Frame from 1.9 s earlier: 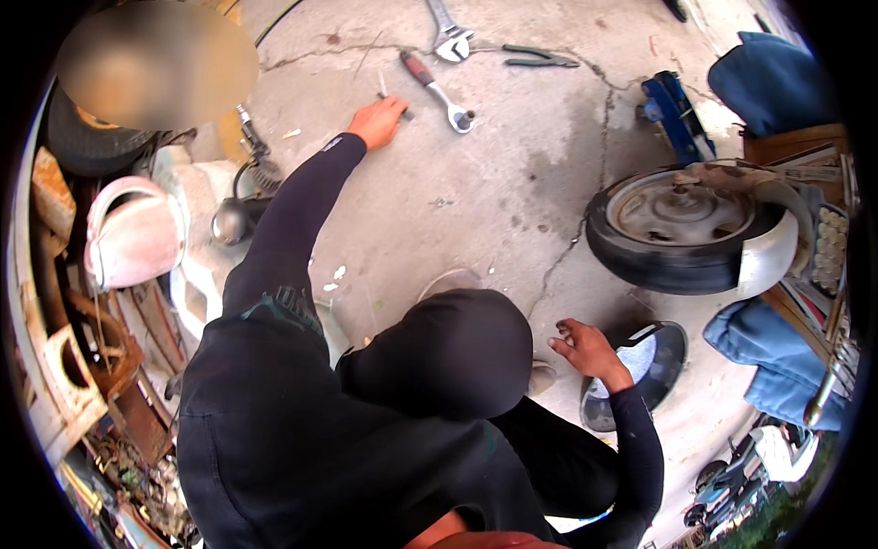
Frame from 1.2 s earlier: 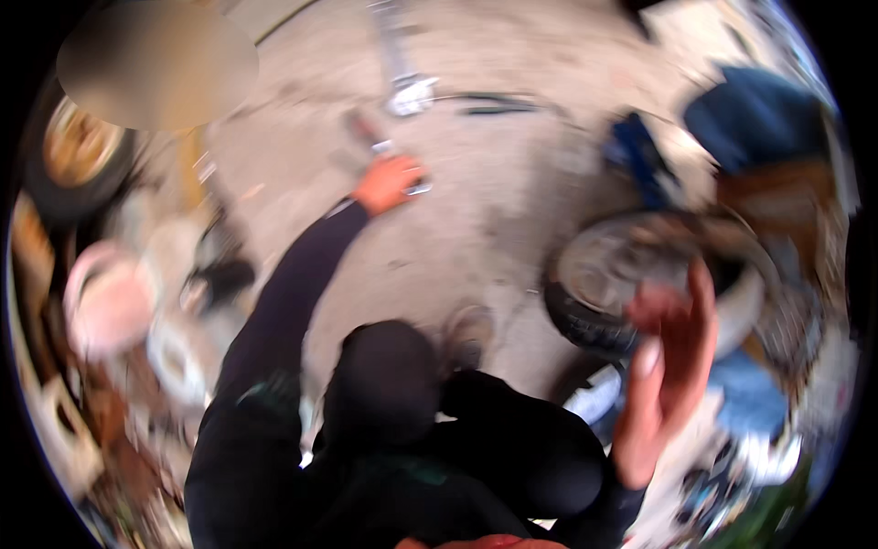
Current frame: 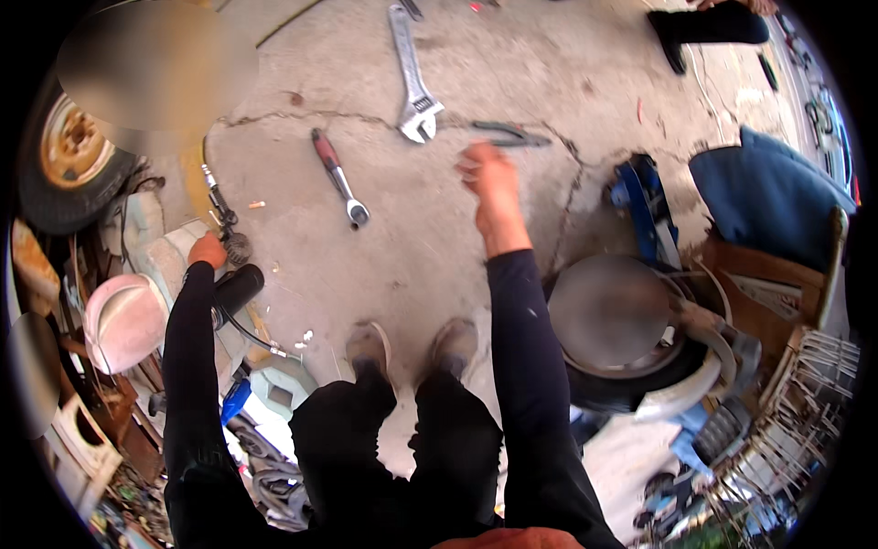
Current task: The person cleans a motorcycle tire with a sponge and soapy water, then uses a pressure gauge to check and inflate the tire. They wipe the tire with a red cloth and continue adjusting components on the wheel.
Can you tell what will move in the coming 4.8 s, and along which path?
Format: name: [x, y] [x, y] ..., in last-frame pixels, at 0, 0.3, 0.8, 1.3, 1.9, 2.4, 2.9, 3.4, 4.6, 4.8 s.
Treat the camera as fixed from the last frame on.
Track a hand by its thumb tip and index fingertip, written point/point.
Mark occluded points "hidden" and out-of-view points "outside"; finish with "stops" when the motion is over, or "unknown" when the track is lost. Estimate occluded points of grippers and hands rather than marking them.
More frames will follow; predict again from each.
left hand: [218, 246]/[213, 240] [214, 245]/[212, 249] [46, 213]/[61, 197] unknown
right hand: [478, 141]/[469, 146] [466, 249]/[459, 255] [526, 475]/[525, 465] unknown

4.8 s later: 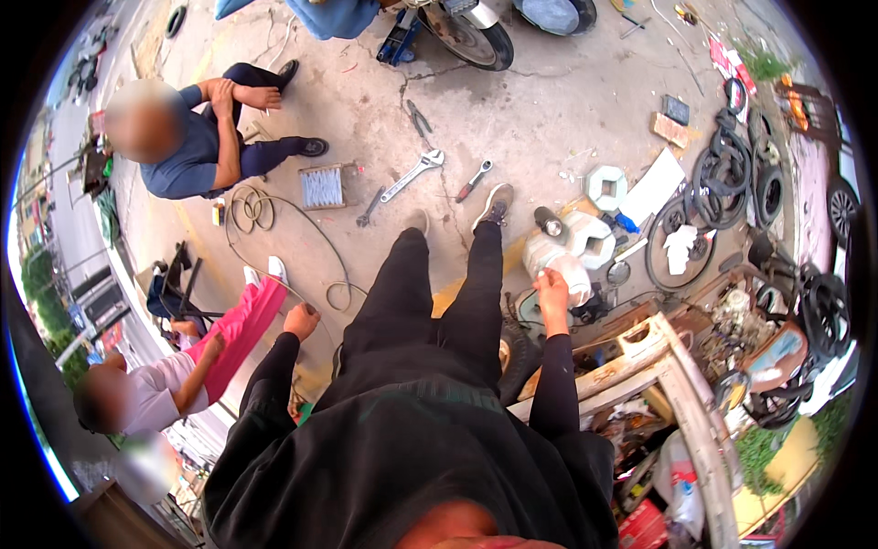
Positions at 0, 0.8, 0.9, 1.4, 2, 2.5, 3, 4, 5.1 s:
left hand: [317, 314]/[312, 315] [452, 152]/[446, 147] [473, 131]/[466, 123] [483, 107]/[481, 102] [461, 42]/[462, 41] [471, 30]/[473, 30] [478, 30]/[481, 31] [476, 39]/[471, 35] [482, 45]/[482, 34]
right hand: [540, 273]/[541, 270] [542, 94]/[531, 101] [549, 71]/[540, 77] [538, 47]/[520, 50] [493, 35]/[509, 19] [496, 39]/[516, 27] [499, 48]/[518, 35] [491, 61]/[507, 50] [499, 61]/[514, 49]

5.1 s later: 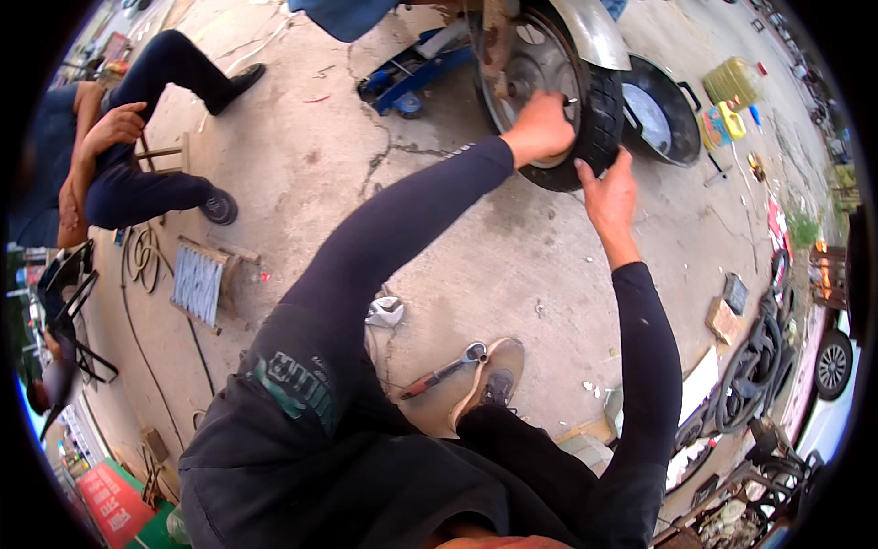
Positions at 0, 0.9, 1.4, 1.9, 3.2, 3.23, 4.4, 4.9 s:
dark green-handled pliers: [403, 187] [403, 187] [360, 211] [343, 195] [326, 115] stops
front wheel with black tire: [546, 93] [550, 112] [543, 93] [541, 85] [545, 91] stops
left hand: [560, 119]/[563, 101] [428, 201]/[399, 189] [395, 211]/[391, 228] [378, 194]/[389, 201] [335, 138]/[331, 111] [334, 135]/[329, 109] [327, 122]/[326, 101] [333, 118]/[332, 108]
right hand: [579, 163]/[614, 150] [584, 121]/[632, 126] [586, 117]/[631, 121] [582, 104]/[626, 108] [592, 89]/[641, 94] stops

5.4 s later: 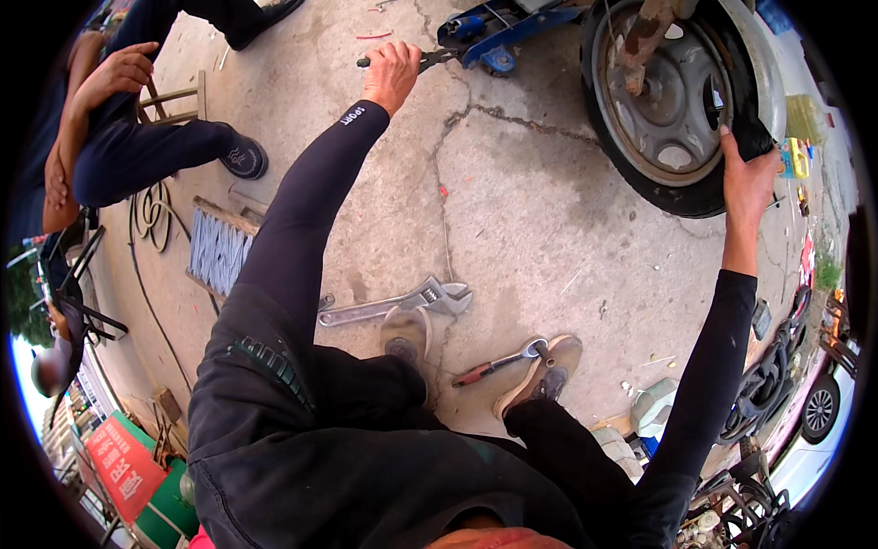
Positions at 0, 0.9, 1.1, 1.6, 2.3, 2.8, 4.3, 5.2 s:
dark green-handled pliers: [423, 59] [431, 73] [433, 73] [433, 66] [442, 59] [416, 86] [390, 221] hidden
blue hydraulic floor jack: [499, 30] [499, 30] [499, 30] [499, 30] [499, 30] [507, 41] [406, 171] [315, 316]
left hand: [403, 58]/[402, 50] [420, 95]/[413, 77] [430, 94]/[421, 91] [415, 86]/[410, 74] [422, 65]/[424, 55] [396, 88]/[395, 86] [376, 243]/[366, 226] [343, 364]/[327, 346]
right hand: [724, 125]/[759, 139] [717, 137]/[756, 147] [717, 139]/[758, 150] [717, 141]/[758, 152] [721, 145]/[760, 158] [704, 145]/[750, 155] [711, 138]/[731, 115] [710, 145]/[746, 146]

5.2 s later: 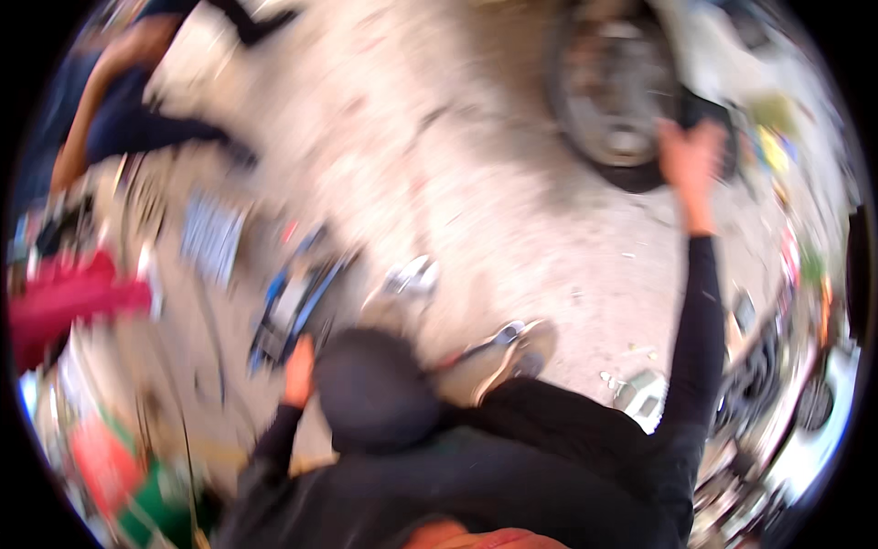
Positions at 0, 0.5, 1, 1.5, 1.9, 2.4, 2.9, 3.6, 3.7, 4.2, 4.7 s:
blue hydraulic floor jack: [298, 302] [347, 305] stops
black two-handled wash basin: [707, 126] [707, 126] [707, 126] [707, 126] [707, 126] [707, 126] [707, 126] [679, 128] [687, 129] [698, 158] [746, 176]
long metal tire lever: [750, 198] [750, 198] [750, 198] [750, 198] [750, 198] [750, 198] [750, 198] [736, 199] [739, 199] [758, 238] [777, 246]
left hand: [322, 350]/[308, 331] [442, 390]/[450, 356] outside/[469, 537] outside [652, 413]/[657, 374] [810, 224]/[805, 216] [733, 211]/[722, 193] [711, 190]/[697, 174] [718, 187]/[702, 172] [722, 223]/[713, 215] [758, 161]/[756, 173]
right hand: [666, 126]/[704, 125] [642, 129]/[681, 127] [619, 357]/[614, 354] outside/[522, 547] [651, 518]/[637, 521] [809, 344]/[799, 350] [739, 249]/[736, 253] [727, 200]/[727, 208] [728, 200]/[727, 207] [750, 237]/[751, 244] [796, 147]/[775, 151]

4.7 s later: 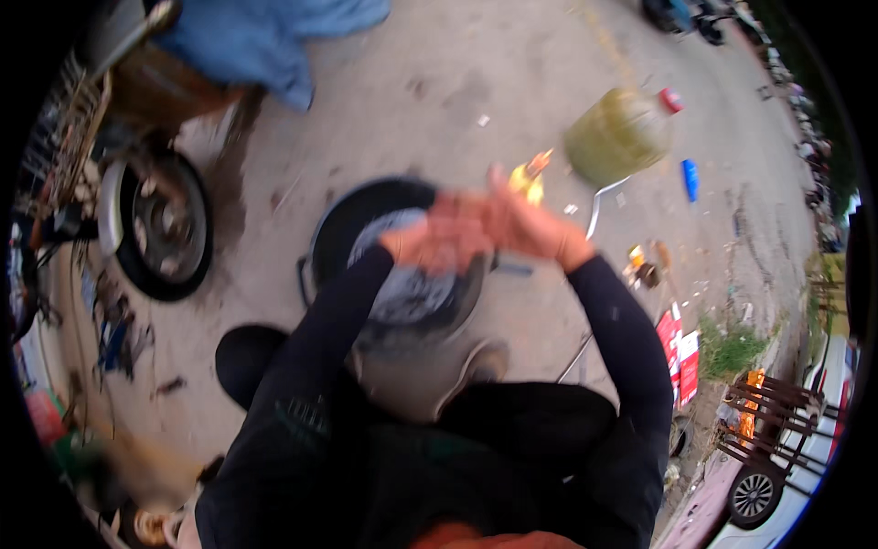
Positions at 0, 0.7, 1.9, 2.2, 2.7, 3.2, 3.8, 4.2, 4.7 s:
left hand: [448, 227]/[464, 246] [364, 236]/[382, 240] [414, 254]/[420, 242] [372, 228]/[398, 230] [365, 227]/[391, 237] [410, 230]/[415, 239] [378, 237]/[394, 242] [392, 217]/[402, 228] [379, 226]/[374, 230]
right hand: [494, 172]/[446, 200] [435, 226]/[428, 229] [420, 226]/[402, 228] [377, 235]/[384, 222] [399, 234]/[385, 233] [393, 236]/[385, 238] [422, 235]/[412, 238] [400, 223]/[389, 224] [375, 241]/[372, 240]

